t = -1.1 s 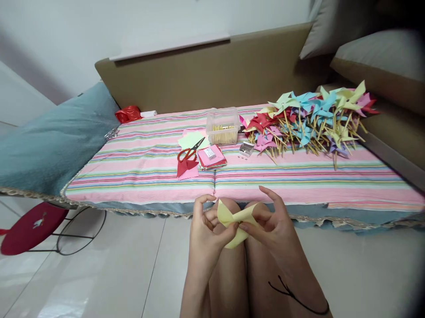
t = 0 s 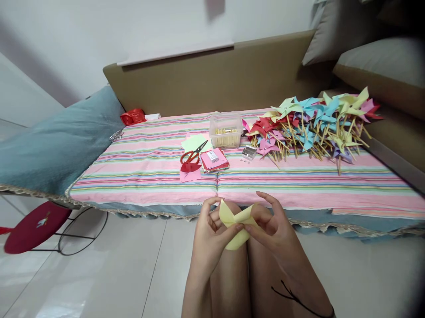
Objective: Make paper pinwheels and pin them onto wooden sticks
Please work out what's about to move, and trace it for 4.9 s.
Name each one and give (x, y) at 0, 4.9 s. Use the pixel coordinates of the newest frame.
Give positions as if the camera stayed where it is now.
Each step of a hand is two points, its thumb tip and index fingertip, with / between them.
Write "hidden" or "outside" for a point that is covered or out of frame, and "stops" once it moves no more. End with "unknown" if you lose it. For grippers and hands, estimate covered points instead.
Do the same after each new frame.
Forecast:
yellow paper pinwheel: (237, 224) (220, 212)
left hand: (244, 224)/(223, 202) (221, 206)/(204, 191)

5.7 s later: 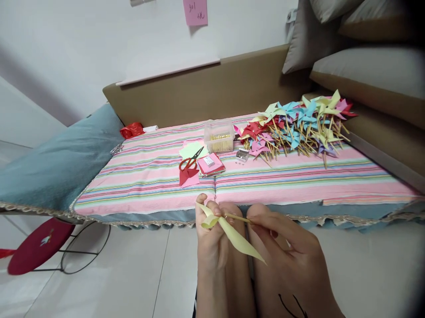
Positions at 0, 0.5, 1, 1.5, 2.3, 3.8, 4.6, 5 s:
yellow paper pinwheel: (224, 227) (225, 226) (230, 233) (221, 243) (224, 219) (226, 209) stops
wooden stick: (244, 220) (242, 219) (242, 226) (238, 232) (245, 222) (243, 214) stops
left hand: (222, 219)/(205, 200) (222, 221)/(205, 199) (222, 225)/(205, 202) (209, 229)/(199, 208) (202, 208)/(205, 197) (226, 208)/(212, 198) (225, 208)/(205, 198) (224, 208)/(202, 200)
right hand: (256, 228)/(249, 223) (257, 228)/(249, 223) (260, 234)/(251, 227) (258, 238)/(246, 233) (263, 226)/(254, 223) (256, 221)/(247, 215) (252, 219)/(244, 216) (251, 220)/(242, 217)

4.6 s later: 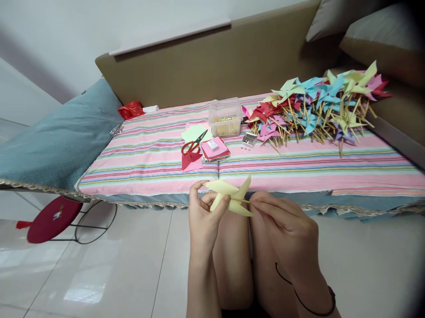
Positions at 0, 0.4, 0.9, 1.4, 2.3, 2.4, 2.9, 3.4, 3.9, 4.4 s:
yellow paper pinwheel: (230, 195) (229, 196) (227, 195) (214, 193) (217, 182) (217, 182) (216, 183) (213, 185) (232, 160) (218, 179)
wooden stick: (247, 201) (246, 202) (246, 202) (245, 198) (248, 194) (248, 193) (246, 194) (245, 196) (257, 187) (247, 200)
left hand: (229, 195)/(208, 183) (229, 195)/(205, 185) (227, 196)/(204, 184) (212, 192)/(188, 186) (199, 190)/(202, 187) (199, 191)/(205, 189) (214, 192)/(215, 185) (209, 193)/(212, 189) (183, 195)/(187, 187) (218, 190)/(215, 192)
right hand: (259, 207)/(250, 204) (257, 207)/(248, 204) (256, 208)/(249, 206) (270, 205)/(264, 201) (275, 203)/(267, 201) (275, 203)/(267, 200) (273, 205)/(267, 202) (273, 206)/(267, 204) (270, 203)/(265, 199) (261, 211)/(257, 211)

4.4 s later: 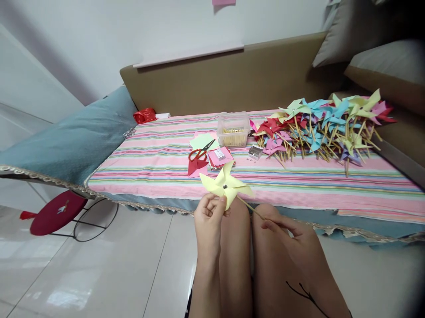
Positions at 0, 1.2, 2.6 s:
yellow paper pinwheel: (225, 186) (229, 184) (241, 158)
wooden stick: (252, 209) (257, 206) (251, 191)
left hand: (226, 196)/(222, 198) (223, 195)/(226, 195) (257, 185)/(253, 185)
right hand: (266, 222)/(261, 221) (270, 219)/(266, 218) (260, 202)/(255, 202)

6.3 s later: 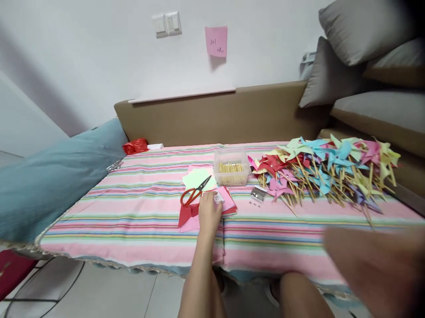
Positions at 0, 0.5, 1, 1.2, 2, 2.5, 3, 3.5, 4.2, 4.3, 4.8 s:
pink paper square: (225, 199) (223, 194) (224, 195) (236, 193) (266, 193) (257, 198) (252, 194) (251, 192) (250, 188) stops
small white printed packet: (218, 198) (217, 198) (209, 194) (210, 196) (218, 196) stops
left hand: (220, 202)/(220, 194) (222, 203)/(218, 194) (216, 193)/(209, 192) (219, 196)/(211, 192) (227, 181)/(247, 188) (255, 197)/(253, 196) (252, 193)/(249, 192) (251, 189)/(250, 192) (248, 183)/(250, 190) (248, 183)/(251, 188) (251, 188)/(248, 186)

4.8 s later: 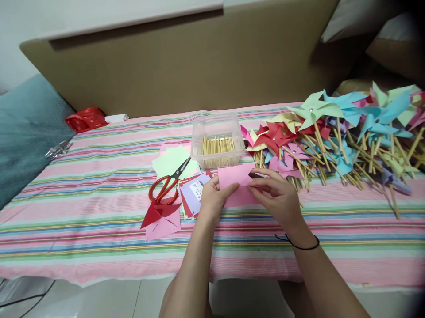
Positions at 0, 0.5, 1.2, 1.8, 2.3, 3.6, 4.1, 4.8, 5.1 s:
pink paper square: (238, 185) (242, 188) (243, 190) stops
right hand: (251, 188)/(248, 187) (246, 188)/(258, 173) (246, 188)/(259, 171) (246, 187)/(256, 172) stops

